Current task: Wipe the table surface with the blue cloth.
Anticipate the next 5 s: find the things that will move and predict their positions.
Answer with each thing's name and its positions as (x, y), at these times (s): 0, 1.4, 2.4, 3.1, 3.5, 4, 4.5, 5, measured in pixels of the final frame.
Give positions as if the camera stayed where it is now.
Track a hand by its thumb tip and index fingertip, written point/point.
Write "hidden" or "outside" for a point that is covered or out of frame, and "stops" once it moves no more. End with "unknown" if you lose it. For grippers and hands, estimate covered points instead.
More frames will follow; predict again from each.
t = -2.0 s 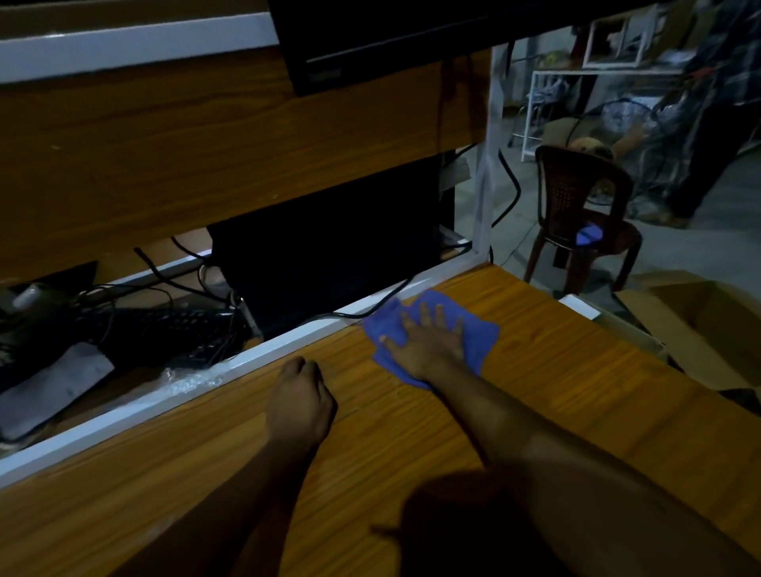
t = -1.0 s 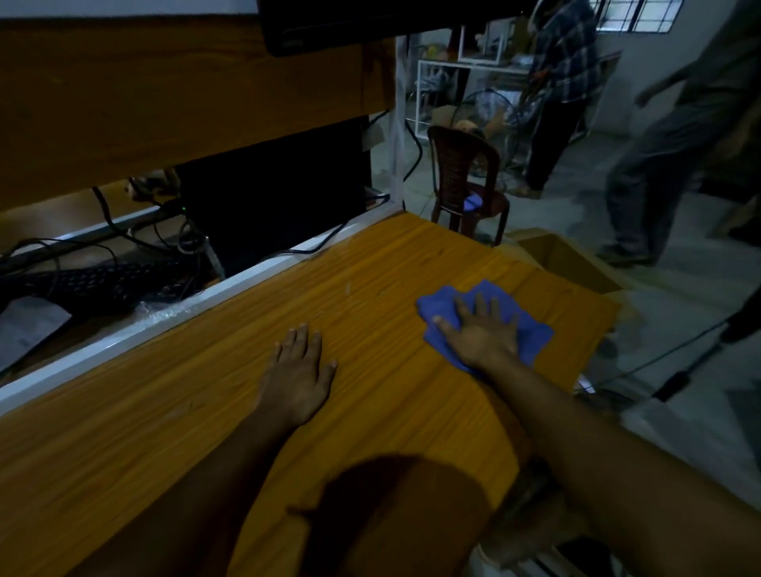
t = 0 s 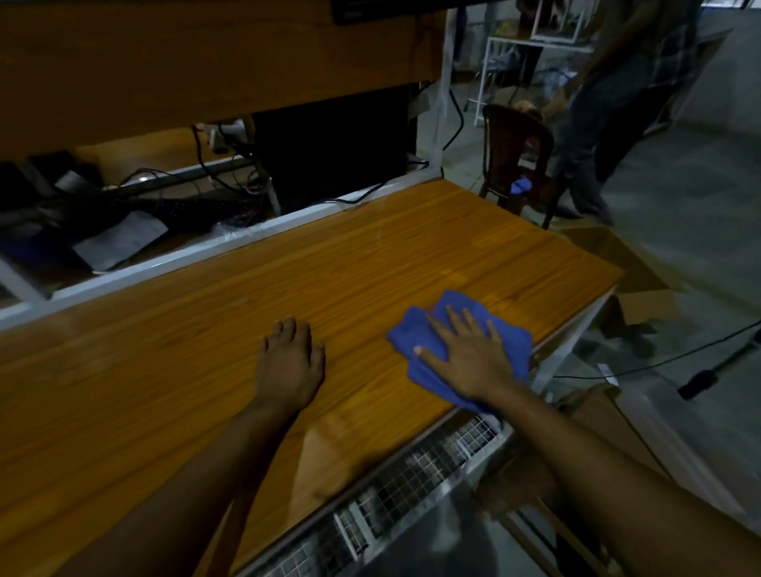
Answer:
blue cloth: (460, 350) (352, 243) (345, 295) (305, 478) (193, 546) (164, 452) (154, 373) (175, 319)
left hand: (320, 340)/(304, 319) (255, 259)/(241, 253) (250, 311)/(237, 289) (176, 500)/(170, 460) (49, 571)/(43, 521) (41, 468)/(19, 438) (68, 370)/(48, 358) (51, 368)/(34, 361)
right hand: (419, 347)/(430, 312) (321, 243)/(337, 221) (308, 300)/(324, 270) (251, 531)/(256, 443) outside/(129, 515) (95, 497)/(119, 422) (91, 398)/(119, 346) (120, 337)/(146, 300)

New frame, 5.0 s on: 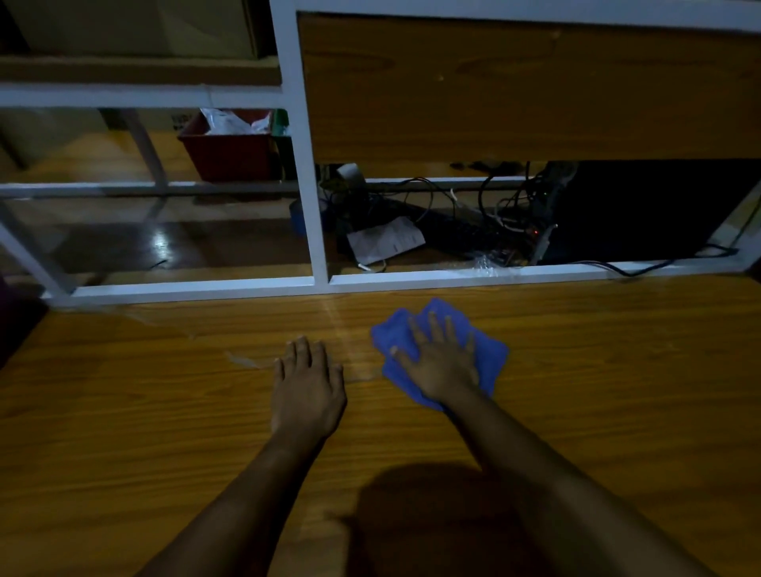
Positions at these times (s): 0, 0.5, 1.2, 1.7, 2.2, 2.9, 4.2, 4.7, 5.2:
blue cloth: (439, 351) (412, 328) (277, 367) (221, 367) (134, 353) (105, 358) (270, 541) outside outside
left hand: (338, 360)/(318, 341) (321, 354)/(300, 345) (182, 397)/(160, 378) (90, 414)/(65, 412) (41, 431)/(11, 428) (16, 454)/(21, 450) outside outside outside
right hand: (393, 351)/(412, 317) (366, 317)/(393, 293) (236, 395)/(230, 349) (175, 391)/(172, 348) (81, 375)/(79, 342) (45, 383)/(48, 350) outside/(225, 501) outside/(252, 557) outside

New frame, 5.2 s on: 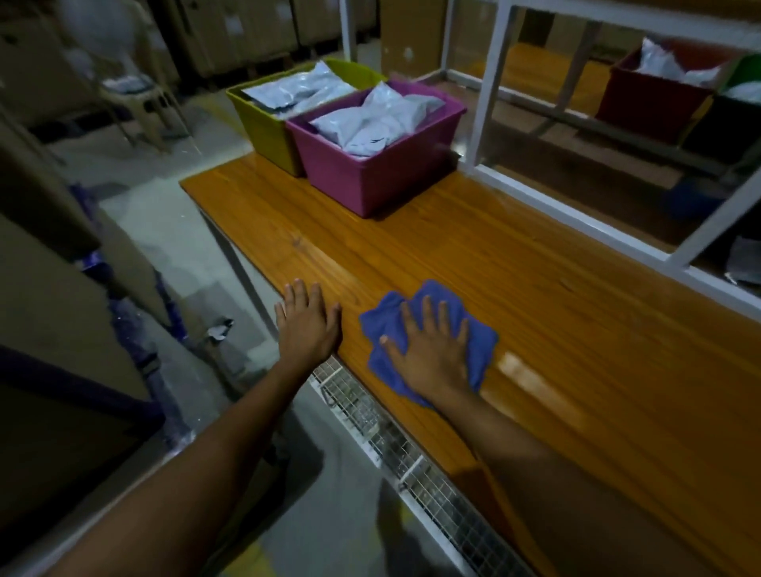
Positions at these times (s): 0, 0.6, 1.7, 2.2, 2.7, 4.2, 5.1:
blue cloth: (428, 343) (360, 287) (221, 177) (231, 190) (315, 233) outside hidden
left hand: (337, 300)/(312, 281) (282, 256)/(251, 243) (154, 169)/(182, 175) (165, 182)/(185, 184) (247, 237)/(236, 232) outside unknown
right hand: (383, 338)/(407, 302) (328, 294)/(329, 261) (186, 174)/(196, 158) (201, 194)/(207, 173) (284, 235)/(294, 212) outside unknown

